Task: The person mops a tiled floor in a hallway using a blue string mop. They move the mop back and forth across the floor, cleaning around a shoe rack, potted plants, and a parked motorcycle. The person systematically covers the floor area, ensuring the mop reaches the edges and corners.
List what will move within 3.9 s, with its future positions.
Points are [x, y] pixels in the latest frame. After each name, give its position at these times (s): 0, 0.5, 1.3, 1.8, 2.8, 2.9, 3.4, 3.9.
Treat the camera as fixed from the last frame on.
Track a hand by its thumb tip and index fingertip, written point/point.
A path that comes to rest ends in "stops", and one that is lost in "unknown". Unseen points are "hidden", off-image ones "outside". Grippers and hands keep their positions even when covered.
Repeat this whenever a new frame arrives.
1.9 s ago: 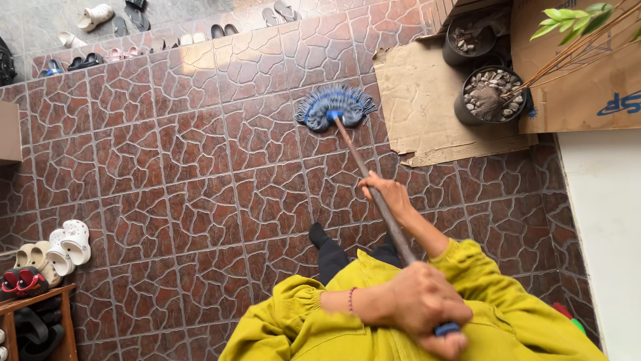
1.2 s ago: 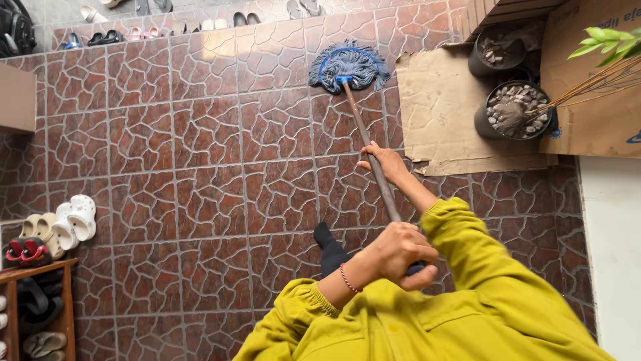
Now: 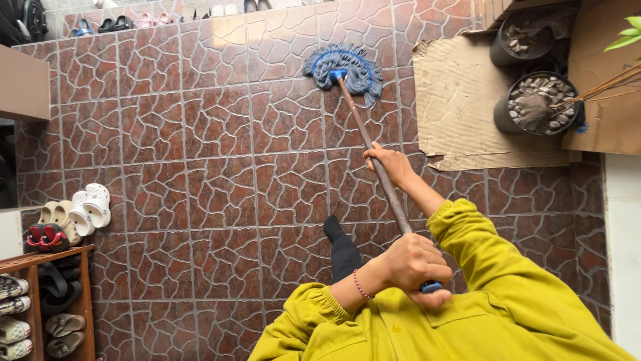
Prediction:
blue string mop: [361, 125] [355, 129] [369, 199] [365, 174] [346, 121] [344, 126] [363, 188] [348, 155]
left hand: [447, 293]/[431, 278] [426, 291]/[412, 285] outside outside [416, 274]/[409, 265] [428, 290]/[421, 280] outside [491, 352]/[464, 329]
right hand: [368, 164]/[366, 156] [359, 173]/[361, 161] [365, 243]/[371, 230] [370, 210]/[370, 202] [351, 164]/[354, 153] [351, 168]/[355, 158] [372, 232]/[377, 222] [364, 189]/[366, 183]

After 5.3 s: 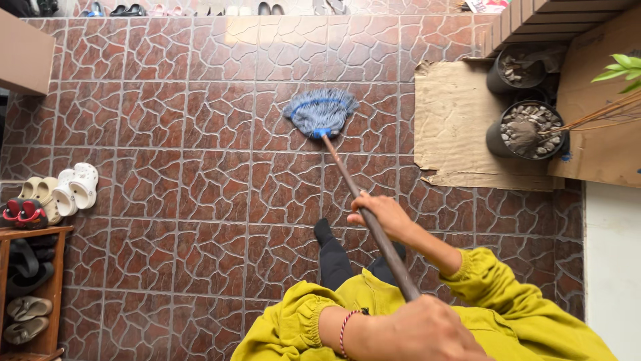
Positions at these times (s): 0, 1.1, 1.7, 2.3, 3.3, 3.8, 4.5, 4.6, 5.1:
blue string mop: [345, 174] [311, 116] [314, 151] [318, 187] [265, 129] [293, 218] [278, 237] [260, 219] [238, 205]
left hand: [461, 360]/[459, 357] [387, 249]/[377, 241] [427, 322]/[407, 314] [454, 360]/[463, 355] [343, 259]/[334, 253] outside outside outside outside/[274, 358]
right hand: [348, 220]/[356, 212] [332, 162]/[330, 151] [327, 197]/[335, 189] [338, 223]/[336, 218] [292, 173]/[294, 160] [318, 249]/[325, 238] [312, 250]/[312, 243] [295, 235]/[293, 228] [262, 229]/[268, 219]

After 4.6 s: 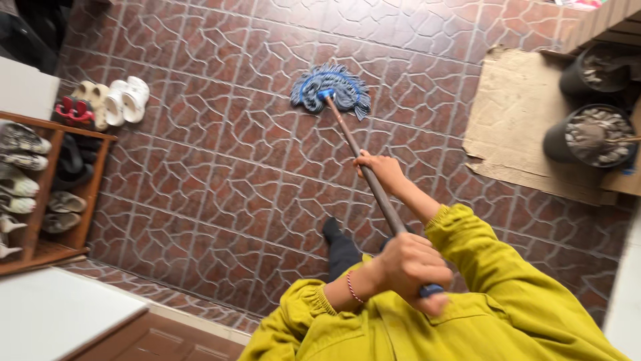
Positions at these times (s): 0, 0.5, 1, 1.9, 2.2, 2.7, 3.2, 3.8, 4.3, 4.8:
blue string mop: [348, 134] [323, 120] [392, 215] [410, 121] [413, 117] [453, 217] [478, 246] [487, 141] [505, 186] [513, 284]
left hand: [445, 298]/[434, 282] [364, 265]/[351, 257] outside [433, 277]/[428, 267] [443, 282]/[438, 269] outside outside [501, 303]/[497, 291] outside outside
right hand: [359, 172]/[358, 165] [324, 161]/[331, 153] [385, 249]/[390, 241] [395, 156]/[396, 150] [398, 164]/[404, 154] [427, 251]/[434, 240] [456, 273]/[457, 266] [459, 180]/[457, 170] [468, 214]/[473, 209] [479, 301]/[479, 295]

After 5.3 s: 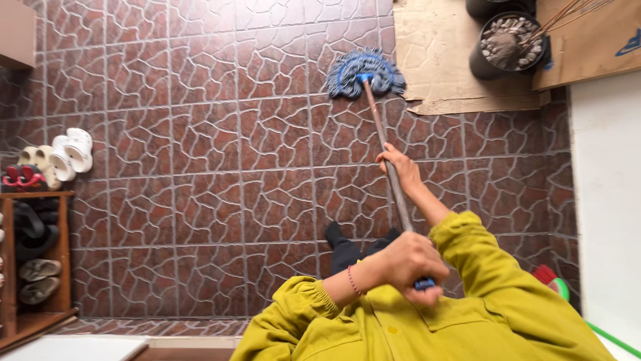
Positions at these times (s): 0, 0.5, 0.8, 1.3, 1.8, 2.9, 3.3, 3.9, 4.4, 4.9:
blue string mop: [379, 124] [378, 146] [401, 200] [417, 232] [378, 178] [513, 329] [568, 310] [609, 235] outside outside
left hand: [434, 288]/[426, 280] [443, 322]/[434, 314] outside outside [423, 355]/[413, 344] outside outside outside outside outside
right hand: [382, 164]/[380, 160] [377, 185]/[383, 178] [403, 230]/[407, 224] [422, 257]/[419, 250] [377, 205]/[379, 198] [471, 344]/[478, 341] [510, 315]/[511, 314] [531, 243]/[535, 242] [552, 275]/[563, 282] [538, 320]/[544, 326]

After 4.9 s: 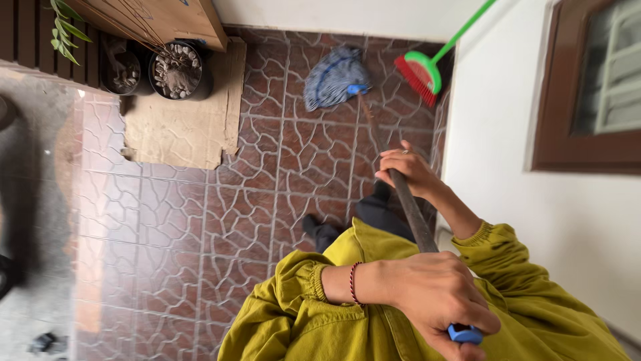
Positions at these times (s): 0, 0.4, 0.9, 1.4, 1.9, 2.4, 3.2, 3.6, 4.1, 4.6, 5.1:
blue string mop: [374, 130] [340, 164] [257, 161] [257, 172] [340, 213] [364, 231] [263, 242] [291, 192] [323, 166] [269, 286] [268, 300]
left hand: [475, 354]/[461, 320] outside/[322, 354] [260, 360]/[248, 349] outside/[300, 344] outside outside outside outside [352, 339]/[341, 329] outside outside
right hand: [380, 176]/[385, 172] [339, 194]/[351, 197] [274, 194]/[286, 194] [281, 206]/[290, 203] [350, 236]/[364, 234] [360, 239]/[373, 244] [276, 254]/[290, 262] [305, 211]/[317, 213] [333, 193]/[342, 193] [275, 294]/[288, 292] [281, 307]/[289, 312]

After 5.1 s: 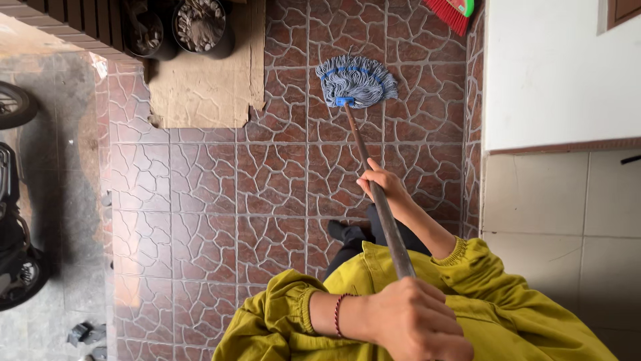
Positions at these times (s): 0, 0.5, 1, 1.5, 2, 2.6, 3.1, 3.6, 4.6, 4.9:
blue string mop: [360, 142] [364, 114] [330, 43] [312, 31] [307, 86] [300, 35] [297, 19] [287, 65] [279, 17] [283, 29]
left hand: [455, 352]/[448, 346] [468, 312]/[467, 310] [368, 182]/[361, 173] [331, 169]/[321, 166] [371, 265]/[352, 257] [357, 176]/[345, 170] [342, 144]/[334, 139] [351, 226]/[334, 219] [297, 128]/[294, 130] [306, 161]/[302, 159]
right hand: [359, 184]/[367, 190] [363, 163]/[370, 165] [334, 90]/[341, 92] [314, 94]/[325, 88] [316, 142]/[326, 143] [319, 96]/[323, 98] [310, 80]/[315, 69] [300, 131]/[311, 132] [300, 77]/[298, 73] [298, 97]/[307, 92]

